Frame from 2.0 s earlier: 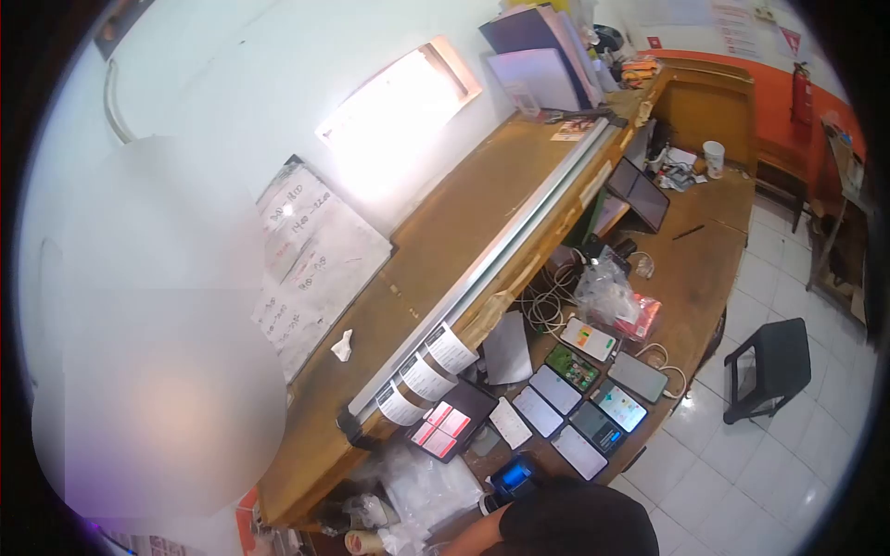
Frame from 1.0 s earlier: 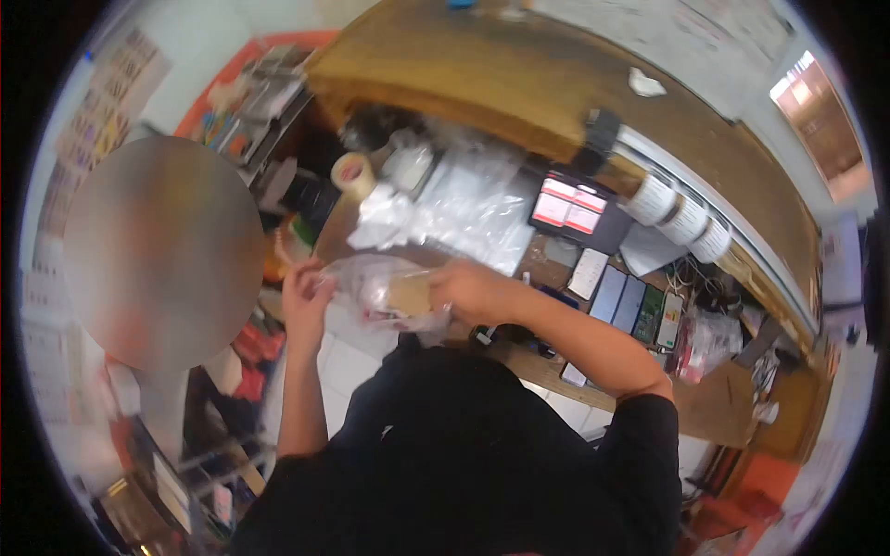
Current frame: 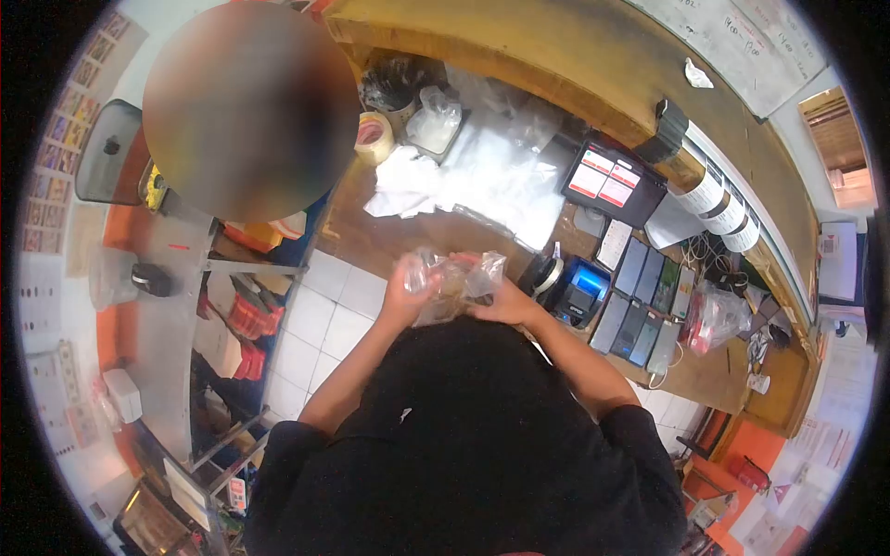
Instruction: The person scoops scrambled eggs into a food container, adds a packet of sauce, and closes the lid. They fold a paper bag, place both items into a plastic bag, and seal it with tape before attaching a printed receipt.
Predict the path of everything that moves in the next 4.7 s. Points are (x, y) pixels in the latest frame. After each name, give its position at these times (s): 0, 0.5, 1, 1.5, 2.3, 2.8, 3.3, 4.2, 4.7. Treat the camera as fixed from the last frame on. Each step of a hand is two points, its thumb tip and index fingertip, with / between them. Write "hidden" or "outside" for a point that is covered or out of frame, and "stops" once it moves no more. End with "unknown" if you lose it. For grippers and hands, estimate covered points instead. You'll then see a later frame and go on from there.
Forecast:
clear plastic takeaway bag: (452, 282) (432, 268) (442, 276) (433, 263) (454, 274) (454, 266) (453, 269) (477, 274) (479, 277)
folded brown paper bag: (451, 295) (455, 291) hidden hidden (467, 259) hidden hidden hidden hidden
left hand: (433, 279)/(425, 264) (429, 314)/(427, 272) (442, 281)/(429, 258) (456, 297)/(439, 259) (458, 278)/(447, 263) (447, 274)/(445, 251) (449, 281)/(446, 250) (480, 282)/(480, 266) (474, 286)/(469, 283)
right hand: (467, 299)/(458, 269) (453, 265)/(449, 265) (452, 285)/(449, 276) (440, 274)/(438, 245) (523, 225)/(526, 201) (441, 116)/(438, 116) (437, 112)/(439, 105) (575, 251)/(579, 237) (493, 242)/(494, 238)

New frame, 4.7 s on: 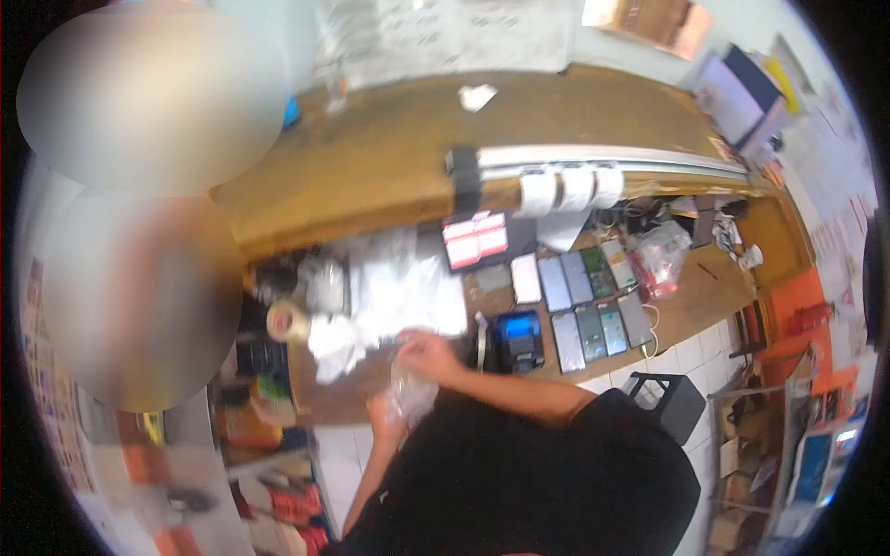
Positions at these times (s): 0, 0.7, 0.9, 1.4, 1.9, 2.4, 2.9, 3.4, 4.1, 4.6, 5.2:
clear plastic takeaway bag: (410, 389) (383, 393) (381, 386) (388, 383) (391, 387) (393, 389) (389, 387) (389, 389) (402, 383) (397, 389) (379, 365)
folded brown paper bag: hidden hidden hidden hidden hidden hidden hidden hidden hidden (415, 393) (392, 369)
left hand: (411, 398)/(408, 397) (393, 395)/(391, 390) (394, 404)/(390, 398) (406, 411)/(406, 403) (406, 402)/(407, 396) (404, 401)/(402, 396) (406, 404)/(403, 401) (407, 405)/(404, 400) (398, 400)/(398, 397) (386, 412)/(380, 412) (352, 407)/(331, 400)
right hand: (403, 357)/(403, 354) (401, 400)/(392, 387) (397, 395)/(390, 381) (391, 387)/(389, 383) (404, 384)/(397, 377) (412, 394)/(404, 377) (410, 393)/(407, 379) (412, 394)/(407, 380) (408, 396)/(401, 389) (418, 385)/(415, 366) (544, 251)/(547, 242)

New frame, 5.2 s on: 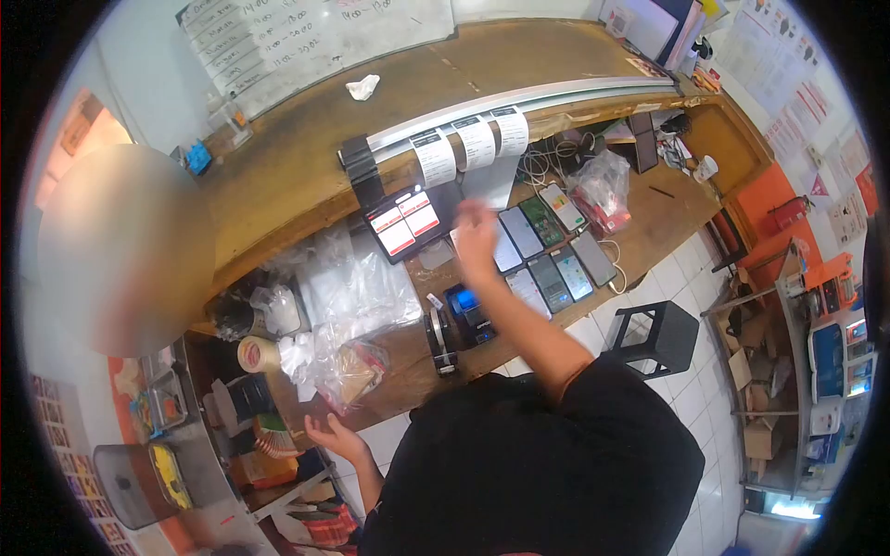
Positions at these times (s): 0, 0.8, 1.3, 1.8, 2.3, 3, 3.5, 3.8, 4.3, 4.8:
clear plastic takeaway bag: (349, 373) (349, 373) (349, 373) (349, 373) (349, 373) (349, 373) (349, 373) (349, 373) (356, 373) (239, 251)
folded brown paper bag: (356, 375) (356, 375) (356, 375) (356, 375) (356, 375) (356, 375) (356, 375) (356, 375) (368, 363) (249, 212)
printed receipt: (435, 158) (438, 329) (439, 404) (444, 399) (438, 396) (330, 408) (335, 410) (362, 415) (386, 404) (290, 298)
left hand: (328, 417)/(309, 416) (440, 335)/(434, 323) (441, 402)/(451, 393) (451, 388)/(461, 388) (433, 385)/(436, 387) (322, 397)/(321, 396) (328, 388)/(323, 390) (348, 412)/(346, 398) (378, 415)/(372, 403) (269, 329)/(255, 310)
right hand: (463, 215)/(465, 205) (454, 352)/(452, 342) (442, 354)/(443, 361) (459, 423)/(468, 428) (456, 415)/(464, 419) (349, 412)/(354, 407) (362, 405)/(375, 394) (376, 410)/(382, 394) (405, 404)/(400, 394) (323, 309)/(304, 275)

